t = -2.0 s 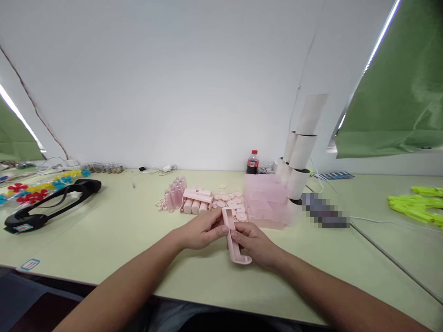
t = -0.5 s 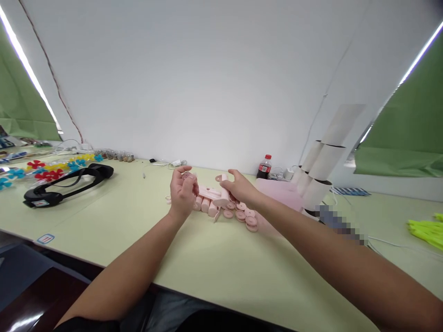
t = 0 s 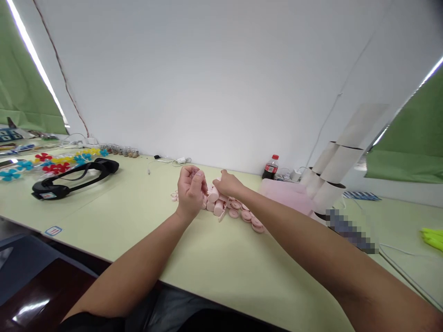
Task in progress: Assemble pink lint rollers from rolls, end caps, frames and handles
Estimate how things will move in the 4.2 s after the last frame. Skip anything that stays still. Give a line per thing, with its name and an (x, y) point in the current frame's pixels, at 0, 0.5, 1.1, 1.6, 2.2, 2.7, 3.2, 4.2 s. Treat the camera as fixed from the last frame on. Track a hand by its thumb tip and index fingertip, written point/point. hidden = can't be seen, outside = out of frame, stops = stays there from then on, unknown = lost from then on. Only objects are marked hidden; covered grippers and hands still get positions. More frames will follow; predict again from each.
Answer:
translucent pink handle: (197, 177) (213, 194) (235, 212) (169, 180) (190, 192) (192, 196) (192, 196) hidden
small pink plug: hidden (221, 206) (241, 224) (226, 234) (222, 243) (232, 244) (182, 219) hidden
left hand: (202, 169)/(198, 174) (209, 172)/(209, 177) (231, 187)/(232, 212) (176, 174)/(167, 179) (195, 199)/(189, 191) (226, 246)/(227, 237) (182, 220)/(180, 219) (273, 269)/(278, 246)
right hand: (213, 181)/(220, 174) (214, 213)/(221, 219) (239, 232)/(241, 244) (227, 240)/(234, 253) (223, 251)/(239, 257) (223, 248)/(232, 257) (225, 262)/(216, 258) unknown

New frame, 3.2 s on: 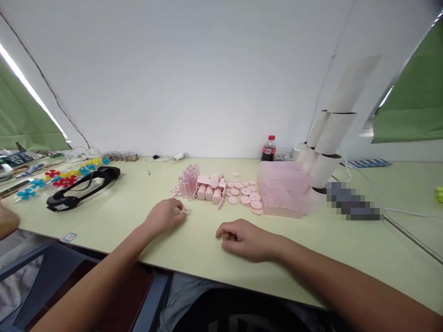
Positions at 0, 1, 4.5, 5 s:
left hand: (184, 212)/(183, 212) (270, 246)/(276, 225) (262, 239)/(267, 221) (239, 197)/(245, 200)

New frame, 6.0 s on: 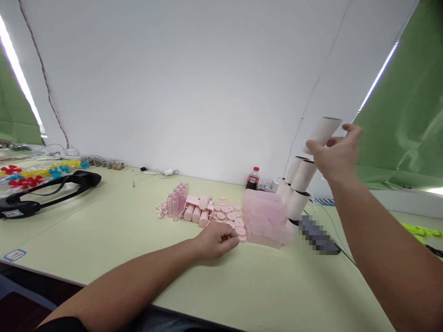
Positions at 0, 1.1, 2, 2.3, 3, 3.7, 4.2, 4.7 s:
white lint roll: (323, 135) (254, 216) (242, 236) (242, 241) (243, 248) (242, 248) (244, 245) (249, 242)
round pink end cap: hidden hidden hidden (225, 231) (234, 223) (235, 225) (239, 223) (245, 222)
left hand: (238, 241)/(233, 247) (229, 243)/(223, 222) (229, 245)/(221, 246) (231, 238)/(227, 237) (233, 227)/(230, 221) (234, 230)/(237, 223) (236, 234)/(241, 218) (237, 246)/(247, 218)
right hand: (310, 142)/(337, 125) (256, 225)/(263, 227) (236, 239)/(239, 214) (238, 238)/(238, 215) (235, 240)/(236, 214) (235, 238)/(236, 214) (239, 234)/(240, 213) (240, 232)/(244, 212)

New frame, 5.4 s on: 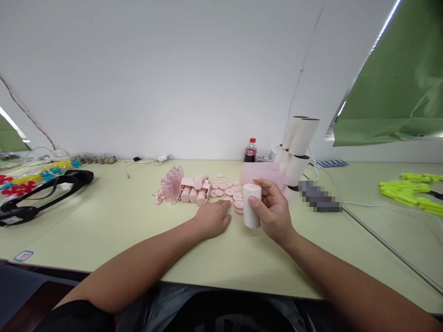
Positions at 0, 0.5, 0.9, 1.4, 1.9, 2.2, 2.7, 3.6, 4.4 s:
white lint roll: (251, 207) (249, 209) (243, 210) (237, 204) (241, 190) (242, 191) (245, 189) (249, 197) (245, 200)
round pink end cap: (251, 187) (248, 190) (247, 192) (254, 195) (264, 190) (263, 191) (266, 188) (262, 211) (252, 215)
round pink end cap: hidden hidden (228, 206) (215, 195) (217, 188) (219, 190) (224, 190) hidden hidden
left hand: (229, 215)/(230, 207) (230, 215)/(230, 199) (229, 210)/(231, 195) (225, 194)/(216, 196) (220, 193)/(215, 197) (222, 196)/(217, 199) (222, 201)/(217, 183) (217, 192)/(219, 179) (200, 176)/(197, 177)
right hand: (249, 196)/(253, 183) (246, 198)/(248, 186) (244, 200)/(249, 192) (252, 196)/(261, 201) (258, 189)/(265, 201) (258, 187)/(266, 198) (262, 183)/(266, 193) (258, 211)/(247, 184) (248, 216)/(245, 186)

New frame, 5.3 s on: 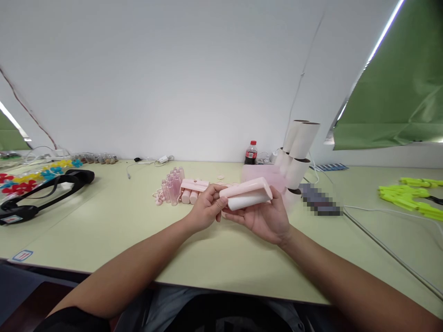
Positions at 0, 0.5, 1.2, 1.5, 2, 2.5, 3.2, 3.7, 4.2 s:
pink roller frame: (244, 188) (242, 201) (233, 213) (232, 213) (231, 212) (229, 209) stops
white lint roll: (248, 201) (239, 215) (231, 230) (229, 231) (228, 230) (228, 226) stops
left hand: (230, 198)/(228, 192) (236, 213)/(233, 185) (238, 218)/(244, 205) (237, 216)/(242, 207) (237, 215)/(240, 209) (235, 216)/(240, 206) (235, 216)/(240, 209) (235, 216)/(239, 210) (231, 208)/(239, 207)
right hand: (267, 183)/(235, 188) (247, 194)/(229, 202) (237, 199)/(219, 213) (237, 200)/(220, 219) (239, 201)/(219, 219) (237, 204)/(217, 216) (237, 206)/(215, 217) (236, 206)/(216, 219) (237, 204)/(218, 221)

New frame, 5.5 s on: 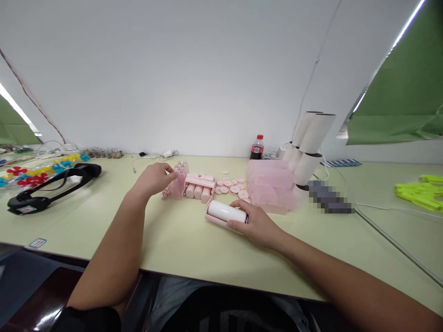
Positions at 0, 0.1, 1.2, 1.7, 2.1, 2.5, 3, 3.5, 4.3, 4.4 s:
translucent pink handle: (179, 187) (178, 187) (246, 214) (247, 210) (247, 210) (245, 209) (244, 207) (244, 206) (232, 213) (233, 214)
small pink plug: hidden hidden hidden hidden hidden (162, 186) (147, 159) (214, 186) (222, 207) (223, 209)
left hand: (177, 174)/(173, 177) (179, 178)/(174, 179) (232, 197)/(222, 204) (160, 178)/(155, 181) (161, 191)/(159, 190) (160, 189)/(158, 187) (144, 160)/(142, 160) (217, 181)/(220, 182) (225, 204)/(213, 214) (225, 206)/(212, 217)
right hand: (228, 223)/(229, 212) (229, 222)/(230, 212) (238, 222)/(235, 207) (239, 215)/(235, 205) (239, 215)/(234, 203) (239, 216)/(234, 204) (238, 215)/(233, 201) (246, 207)/(244, 205) (231, 219)/(229, 215) (231, 220)/(229, 217)

